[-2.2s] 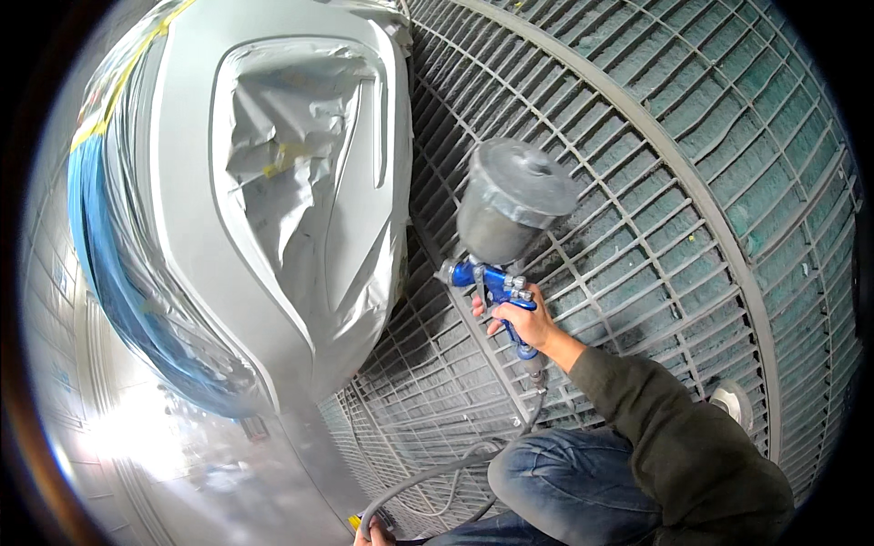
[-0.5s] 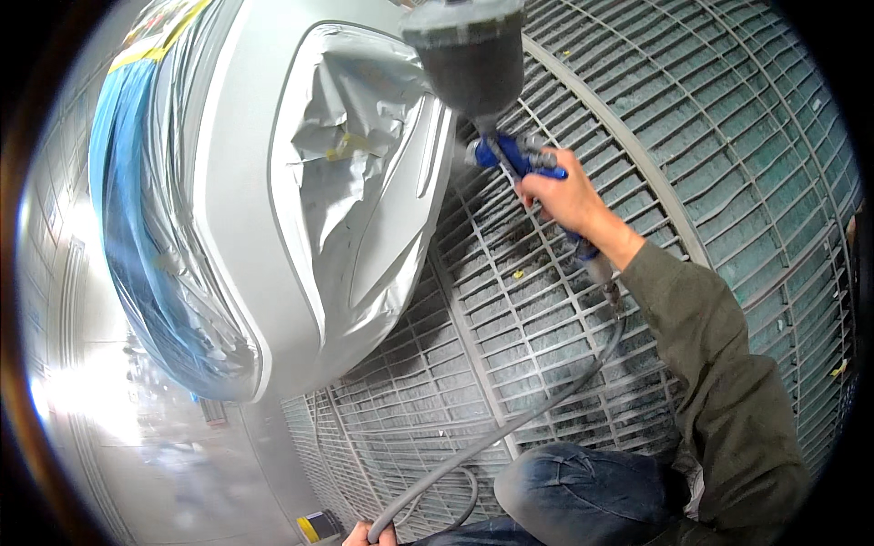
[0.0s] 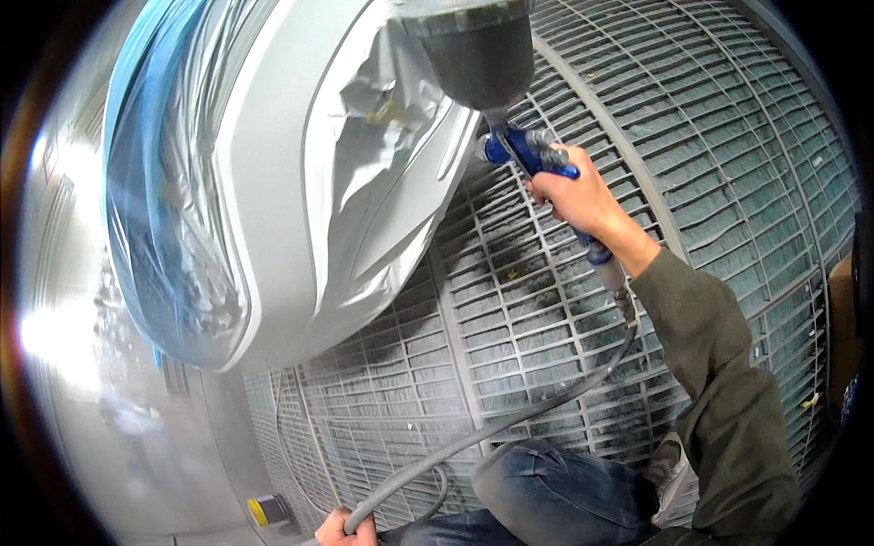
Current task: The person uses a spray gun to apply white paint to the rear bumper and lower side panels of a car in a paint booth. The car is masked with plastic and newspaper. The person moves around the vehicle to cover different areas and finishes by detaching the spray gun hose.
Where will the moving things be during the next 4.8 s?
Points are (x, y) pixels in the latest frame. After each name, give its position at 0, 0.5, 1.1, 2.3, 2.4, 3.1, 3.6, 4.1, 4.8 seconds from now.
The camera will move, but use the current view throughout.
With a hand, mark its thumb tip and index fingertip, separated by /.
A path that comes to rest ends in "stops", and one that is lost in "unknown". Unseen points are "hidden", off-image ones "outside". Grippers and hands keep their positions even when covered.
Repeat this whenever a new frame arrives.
blue spray gun with grey cup: (512, 142) (406, 291) (531, 57) (613, 115) (602, 128) (555, 105) (537, 11) (555, 47) outside
grey air hose: (492, 430) (470, 465) (483, 400) (594, 335) (612, 335) (597, 297) (622, 201) (671, 190) (635, 184)
left hand: (361, 513)/(358, 530) (350, 516)/(350, 530) (352, 499)/(351, 509) (465, 408)/(478, 425) (485, 409)/(496, 420) (568, 351)/(553, 363) (601, 253)/(624, 278) (642, 233)/(664, 253) (484, 305)/(490, 351)
right hand: (537, 183)/(535, 184) (449, 314)/(430, 301) (545, 94)/(543, 104) (624, 131)/(603, 125) (620, 143)/(596, 137) (573, 120)/(563, 121) (556, 23)/(546, 26) (582, 53)/(570, 56) outside

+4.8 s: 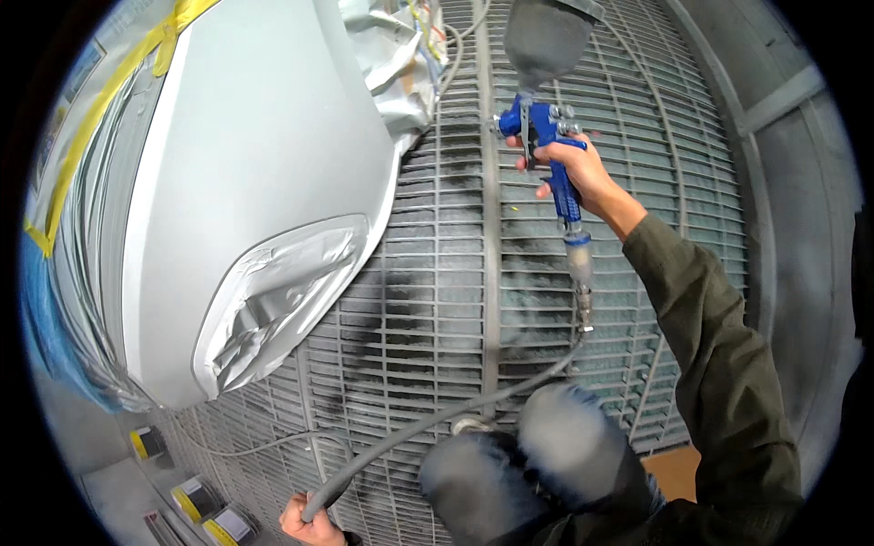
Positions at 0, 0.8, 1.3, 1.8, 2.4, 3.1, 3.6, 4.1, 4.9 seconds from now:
blue spray gun with grey cup: (535, 119) (477, 76) (452, 92) (449, 43) outside (508, 134) (438, 267) (488, 133) (483, 109)
grey air hose: (444, 415) (521, 367) (558, 356) (565, 400) (605, 385) (561, 364) (562, 387) (551, 375) (545, 382)
left hand: (310, 497)/(312, 513) (436, 449)/(465, 467) (534, 430)/(565, 449) (515, 495)/(537, 487) (478, 539)/(518, 532) (500, 461)/(528, 481) (501, 484)/(528, 498) (494, 463)/(522, 483) (472, 496)/(505, 508)
right hand: (538, 154)/(516, 130) (496, 85)/(476, 95) (476, 104)/(465, 113) (470, 55)/(471, 66) outside (530, 161)/(499, 137) (472, 277)/(428, 253) (506, 171)/(501, 173) (500, 154)/(492, 153)

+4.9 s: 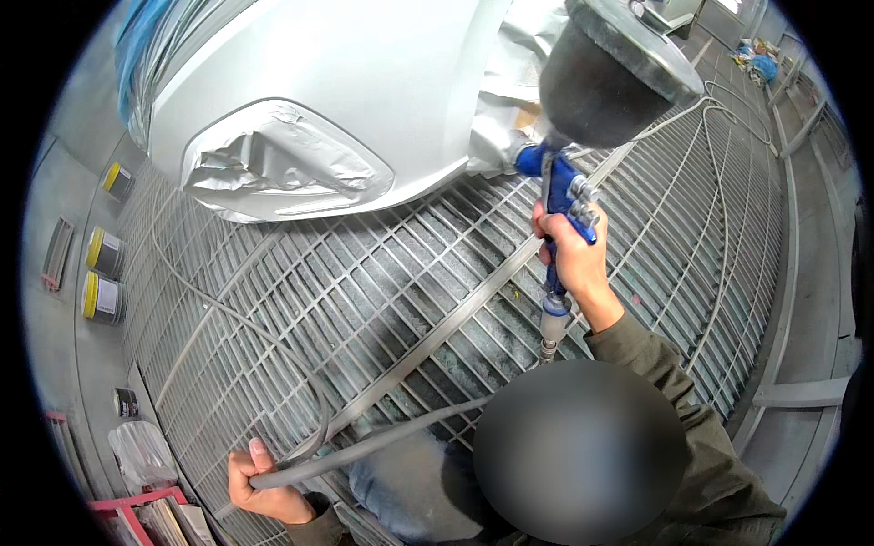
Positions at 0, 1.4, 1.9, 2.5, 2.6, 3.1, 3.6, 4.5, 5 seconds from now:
blue spray gun with grey cup: (559, 172) (269, 144) (581, 60) outside outside (656, 8) hidden outside hidden
grey air hose: (396, 433) (353, 457) (410, 437) (358, 476) (365, 479) (444, 426) (460, 486) (500, 386) (389, 496)
left hand: (247, 441)/(259, 479) (177, 453)/(202, 489) (192, 423)/(215, 459) (147, 447)/(172, 483) (145, 448)/(170, 482) (169, 403)/(193, 445) (151, 430)/(180, 469) (170, 382)/(195, 426) (131, 378)/(138, 428)
right hand: (539, 219)/(534, 213) (289, 218)/(278, 124) (580, 118)/(577, 125) (334, 39)/(337, 44) (357, 35)/(344, 42) (663, 51)/(657, 56) unknown

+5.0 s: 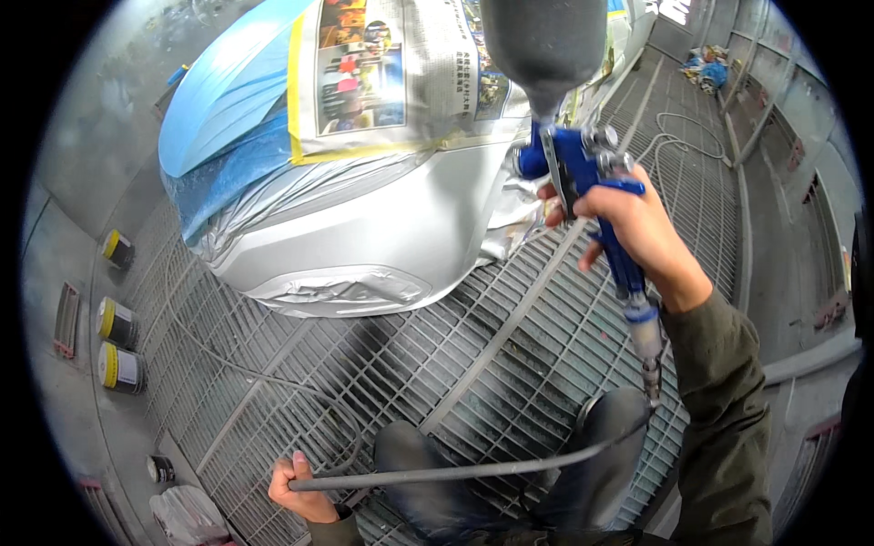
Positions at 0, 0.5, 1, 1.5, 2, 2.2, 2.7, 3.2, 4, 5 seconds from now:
blue spray gun with grey cup: (565, 156) (465, 160) (224, 298) (395, 356) (550, 340) (495, 320) (530, 343) (656, 277) (572, 301) (544, 310)
grey air hose: (478, 471) (428, 490) (332, 507) (331, 519) (368, 499) (366, 490) (393, 509) (438, 454) (463, 493) (493, 491)
left hand: (291, 453)/(297, 486) (245, 472)/(256, 496) (211, 497)/(213, 487) (208, 489)/(216, 488) (226, 489)/(243, 507) (224, 497)/(236, 497) (232, 495)/(238, 488) (299, 490)/(297, 484) outside outside
right hand: (586, 201)/(555, 173) (471, 208)/(480, 204) (262, 344)/(254, 293) (391, 396)/(392, 344) (523, 370)/(536, 340) (467, 354)/(474, 332) (511, 378)/(520, 340) (631, 298)/(637, 270) (578, 295)/(565, 289) (545, 309)/(538, 297)

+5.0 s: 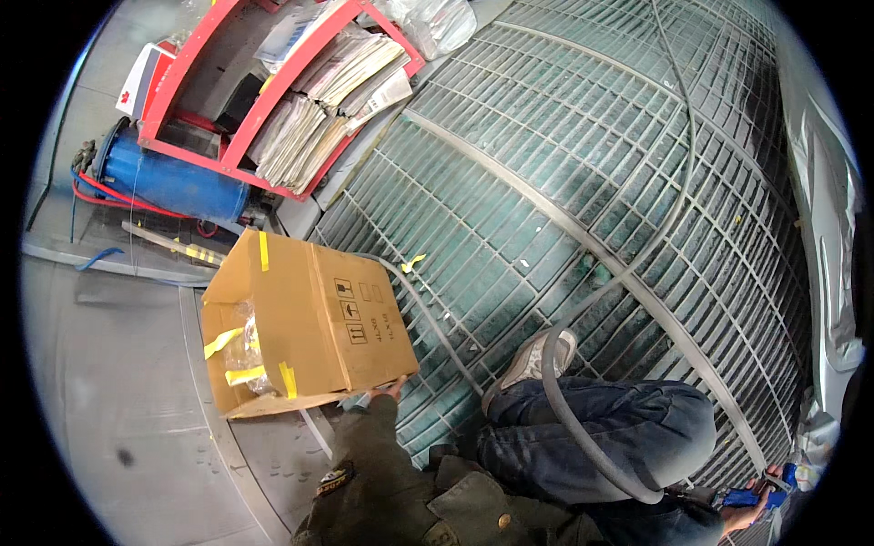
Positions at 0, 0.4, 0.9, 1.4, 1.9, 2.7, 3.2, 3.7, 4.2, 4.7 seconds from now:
blue spray gun with grey cup: (765, 491) (759, 496) (766, 524) (708, 541) (675, 544) (680, 537) (679, 536) (715, 522) hidden hidden
grey air hose: (560, 405) (555, 401) (590, 466) (546, 364) (533, 349) (595, 360) (636, 413) (649, 447) (665, 412) (637, 372)
cardboard box with yellow tape: (307, 325) (270, 321) hidden hidden hidden hidden hidden hidden hidden hidden
left hand: (397, 370)/(384, 363) (358, 320)/(365, 328) (436, 251)/(427, 245) (547, 223)/(544, 203) (485, 246)/(486, 241) (571, 279)/(575, 280) (647, 347)/(624, 355) (663, 378)/(636, 377) (636, 250)/(604, 264) (524, 46)/(458, 55)
right hand: (769, 495)/(775, 484) (767, 502)/(776, 489) (749, 520)/(764, 510) (700, 534)/(710, 528) (670, 539)/(676, 538) (673, 533)/(680, 529) (672, 530)/(679, 526) (706, 522)/(715, 512) (755, 522)/(775, 510) unknown

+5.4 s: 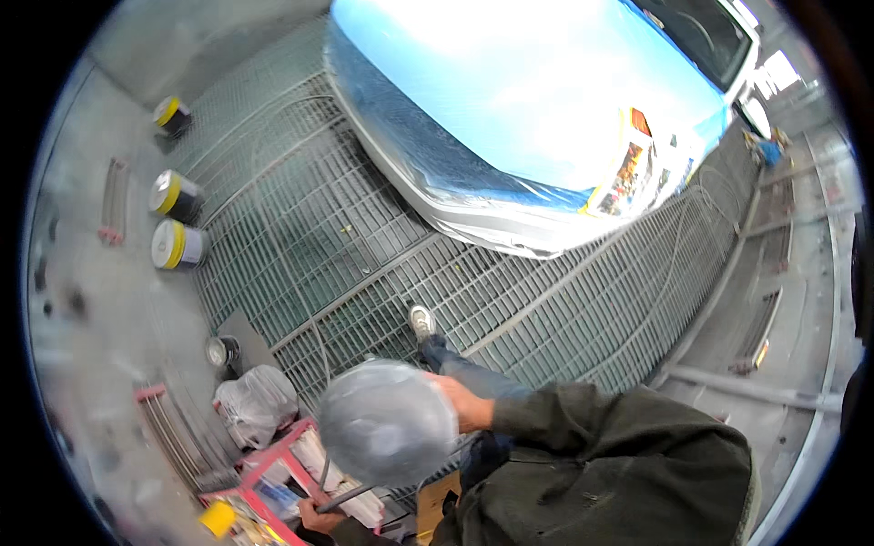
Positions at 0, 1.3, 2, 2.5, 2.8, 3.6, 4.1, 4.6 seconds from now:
blue spray gun with grey cup: (396, 420) (434, 289) (473, 245) (426, 242) (417, 271) (349, 286) (173, 184) (196, 101)
grey air hose: (358, 491) (356, 382) (371, 363) (346, 371) (337, 380) (285, 368) (197, 298) (202, 197)
left hand: (310, 490)/(319, 508) (318, 375)/(310, 371) (336, 360)/(324, 358) (316, 359)/(306, 357) (309, 370)/(300, 367) (251, 335)/(241, 330) (166, 276)/(157, 285) (169, 204)/(161, 211)
right hand: (418, 419)/(397, 382) (437, 314)/(443, 281) (474, 268)/(486, 236) (434, 269)/(441, 237) (423, 299)/(430, 267) (343, 317)/(362, 282) (182, 203)/(183, 168) (200, 112)/(201, 92)

